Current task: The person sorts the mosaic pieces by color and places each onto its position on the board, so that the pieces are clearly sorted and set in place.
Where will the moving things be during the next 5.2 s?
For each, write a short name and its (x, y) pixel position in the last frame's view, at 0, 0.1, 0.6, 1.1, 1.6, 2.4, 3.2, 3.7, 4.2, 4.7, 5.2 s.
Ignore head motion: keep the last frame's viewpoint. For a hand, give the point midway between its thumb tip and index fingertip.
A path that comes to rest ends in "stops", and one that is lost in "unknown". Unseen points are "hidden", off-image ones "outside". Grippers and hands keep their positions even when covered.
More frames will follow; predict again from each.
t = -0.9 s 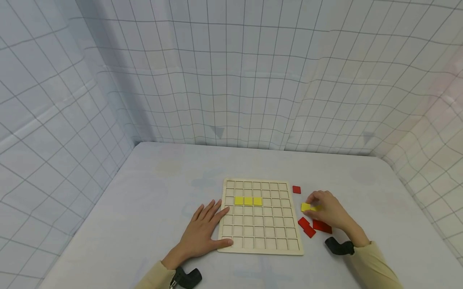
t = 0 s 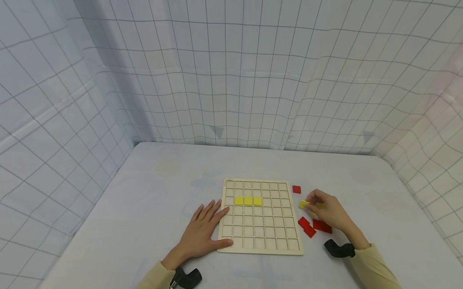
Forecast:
yellow square mosaic tile: (305, 206) (303, 205) (290, 204) (277, 203) (269, 202) stops
right hand: (299, 205) (297, 204) (286, 204) (271, 202) (263, 201) (262, 200) (262, 201) (263, 204) (280, 206) (300, 208) (304, 212)

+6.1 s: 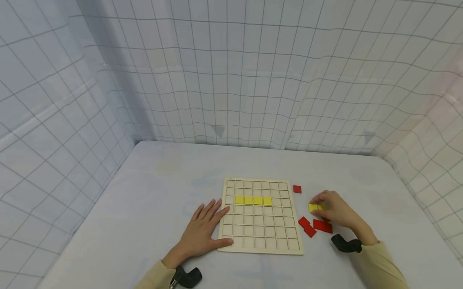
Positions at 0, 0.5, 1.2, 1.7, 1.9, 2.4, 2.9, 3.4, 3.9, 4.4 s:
yellow square mosaic tile: (313, 207) (312, 205) (303, 205) (287, 204) (282, 203) (277, 201) stops
right hand: (303, 209) (303, 205) (295, 203) (279, 202) (275, 201) (271, 200) (271, 201) (272, 204) (291, 203) (309, 207)

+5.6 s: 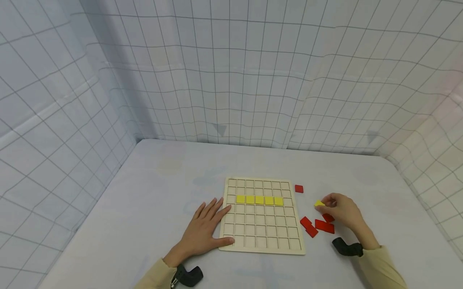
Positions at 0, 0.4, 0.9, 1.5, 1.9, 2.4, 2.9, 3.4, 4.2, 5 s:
yellow square mosaic tile: (319, 204) (313, 204) (296, 201) (288, 202) stops
red square mosaic tile: (299, 189) (299, 189) (299, 189) (299, 189) (299, 189) (299, 187) (299, 189) (299, 193) (271, 197) (241, 208)
right hand: (313, 207) (306, 204) (291, 200) (282, 199) (282, 200) (293, 185) (293, 191) (294, 194) (266, 198) (235, 206)

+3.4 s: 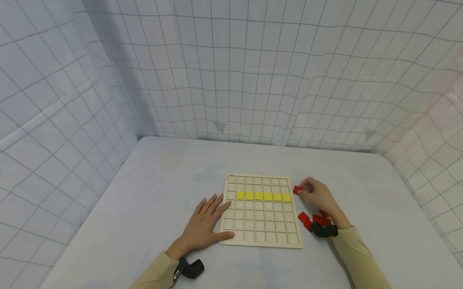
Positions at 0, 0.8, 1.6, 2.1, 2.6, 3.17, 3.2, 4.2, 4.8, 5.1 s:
red square mosaic tile: (297, 189) (270, 194) (241, 204) stops
right hand: (292, 190) (265, 195) (235, 203) (234, 202) (233, 203) (240, 211) (242, 212) (293, 216) (293, 213) (294, 212)

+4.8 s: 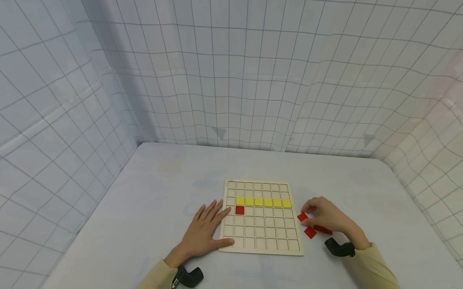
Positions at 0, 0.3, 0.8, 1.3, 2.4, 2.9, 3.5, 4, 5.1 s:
red square mosaic tile: (302, 217) (303, 216) (304, 214) (296, 208) (252, 212) stops
right hand: (294, 218) (295, 217) (297, 214) (288, 208) (246, 212) (244, 210) (244, 209) (244, 213) (296, 228)

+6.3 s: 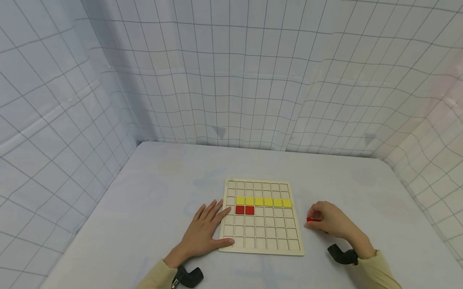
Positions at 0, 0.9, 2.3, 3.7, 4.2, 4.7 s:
red square mosaic tile: (310, 219) (310, 222) (270, 210) (259, 210) stops
right hand: (300, 223) (302, 223) (264, 210) (253, 209) (253, 212) (264, 214)

